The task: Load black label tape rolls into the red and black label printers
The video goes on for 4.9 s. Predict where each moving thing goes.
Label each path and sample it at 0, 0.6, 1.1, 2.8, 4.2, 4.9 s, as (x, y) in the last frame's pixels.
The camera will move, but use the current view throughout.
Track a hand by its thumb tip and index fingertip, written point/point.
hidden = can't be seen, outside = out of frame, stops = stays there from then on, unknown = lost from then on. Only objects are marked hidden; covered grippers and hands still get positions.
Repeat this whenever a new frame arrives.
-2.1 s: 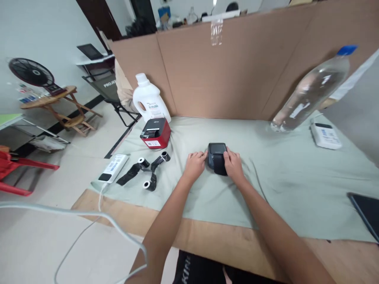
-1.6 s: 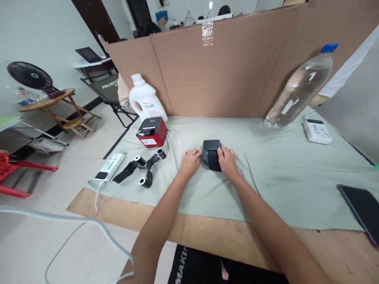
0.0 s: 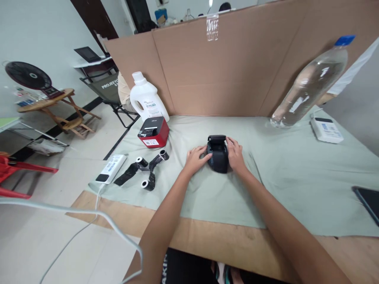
black label tape roll: (163, 155) (163, 155) (163, 155) (163, 155) (174, 150) (165, 155)
black label tape roll: (147, 185) (147, 185) (147, 185) (198, 148) (217, 148) (217, 149)
black label tape roll: hidden (219, 145) (175, 143) (161, 169) stops
left hand: (211, 154)/(209, 146) (211, 154)/(209, 146) (211, 154)/(208, 146) (201, 152)/(202, 143) (174, 149)/(173, 145) (164, 153)/(162, 148)
right hand: (229, 143)/(223, 138) (217, 146)/(220, 144) (171, 142)/(173, 142) (201, 151)/(196, 144) (222, 142)/(218, 138) (222, 142)/(218, 139)

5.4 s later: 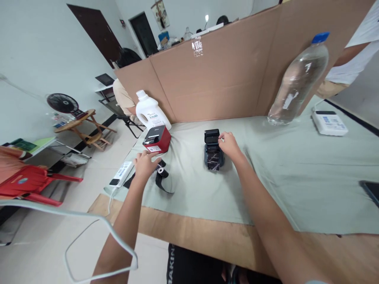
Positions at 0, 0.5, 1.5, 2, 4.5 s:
black label printer: (213, 153) (214, 153) (215, 157) (228, 148) (306, 144)
red label printer: (157, 140) (157, 140) (157, 140) (157, 140) (212, 153)
left hand: (162, 157)/(160, 154) (212, 166)/(205, 159) (215, 169)/(216, 166) (228, 187)/(232, 175) (198, 157)/(199, 151)
right hand: (220, 140)/(217, 137) (217, 133)/(216, 130) (215, 149)/(219, 143) (222, 149)/(233, 138) (213, 167)/(222, 148)

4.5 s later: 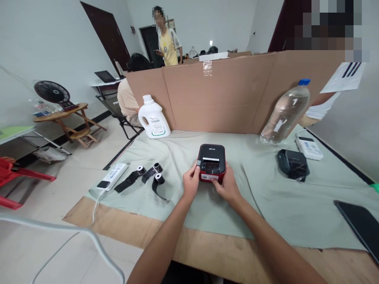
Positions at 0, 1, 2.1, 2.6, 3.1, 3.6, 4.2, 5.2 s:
black label tape roll: (141, 170) (141, 170) (141, 170) (141, 170) (140, 170) (144, 160) (211, 156) (209, 156)
black label tape roll: hidden hidden (195, 144) (171, 160) (167, 153) stops
left hand: (199, 165)/(200, 160) (198, 169)/(202, 163) (198, 171)/(203, 168) (201, 171)/(203, 163) stops
right hand: (212, 177)/(221, 160) (226, 167)/(225, 152) (195, 143)/(192, 138) (165, 153)/(161, 150) (143, 170)/(139, 171) (142, 158)/(137, 151) (210, 153)/(204, 151) (211, 157)/(207, 158)

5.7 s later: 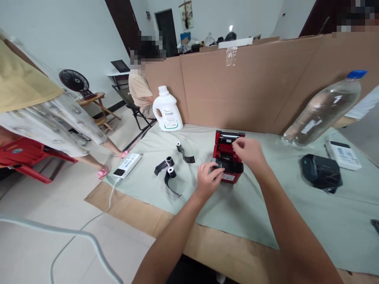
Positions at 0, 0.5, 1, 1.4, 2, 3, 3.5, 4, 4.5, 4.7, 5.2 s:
red label printer: (228, 159) (228, 162) (227, 161) (226, 162) (226, 162) (166, 127) (164, 132) (162, 132) (166, 136) stops
black label tape roll: (170, 161) (170, 161) (170, 161) (170, 161) (170, 161) (170, 161) (170, 161) (170, 161) (170, 161) (170, 161) (160, 161)
black label tape roll: (179, 147) (179, 147) (179, 147) (179, 147) (179, 147) (179, 147) (179, 147) hidden hidden hidden (182, 176)
left hand: (221, 171)/(224, 169) (220, 171)/(224, 169) (219, 170)/(218, 158) (214, 157)/(214, 152) (216, 156)/(215, 151) (156, 125)/(155, 126) (154, 129)/(154, 131) (152, 127)/(152, 127) (157, 131)/(158, 133) (151, 134)/(152, 133) (162, 163)/(163, 156)
right hand: (233, 143)/(232, 146) (242, 147)/(243, 145) (238, 157)/(239, 148) (239, 158)/(238, 149) (239, 158)/(238, 151) (170, 138)/(171, 123) (166, 138)/(167, 125) (162, 141)/(168, 127) (169, 146)/(173, 131) (179, 143)/(178, 138) (183, 175)/(181, 175)

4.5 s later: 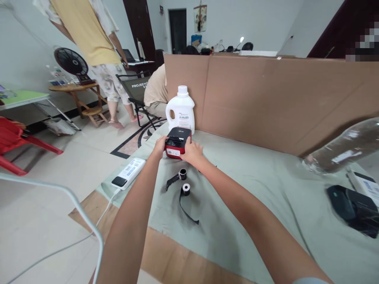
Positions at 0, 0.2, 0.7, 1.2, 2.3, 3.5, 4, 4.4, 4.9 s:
black label printer: (353, 209) (353, 209) (353, 209) (353, 209) (355, 205) (255, 200) stops
black label tape roll: (182, 174) (182, 174) (172, 174) (169, 194) hidden (172, 195) stops
black label tape roll: (186, 189) (186, 189) (186, 189) (186, 189) (188, 197) (187, 201) stops
black label tape roll: hidden hidden (200, 198) (202, 209) (200, 207) (189, 184) (189, 184) (188, 180) (190, 185)
left hand: (170, 136)/(169, 138) (163, 140)/(164, 139) (177, 178)/(178, 170) (170, 197)/(165, 180) (199, 198)/(194, 190) (238, 199)/(243, 188) (214, 183)/(214, 173) (184, 182)/(185, 175) (190, 184)/(188, 180)
right hand: (182, 156)/(188, 139) (195, 155)/(193, 147) (203, 198)/(198, 197) (207, 209)/(206, 195) (327, 207)/outside (244, 207)/(269, 193) (261, 206)/(271, 193) (261, 204)/(268, 193) (262, 205)/(267, 193)

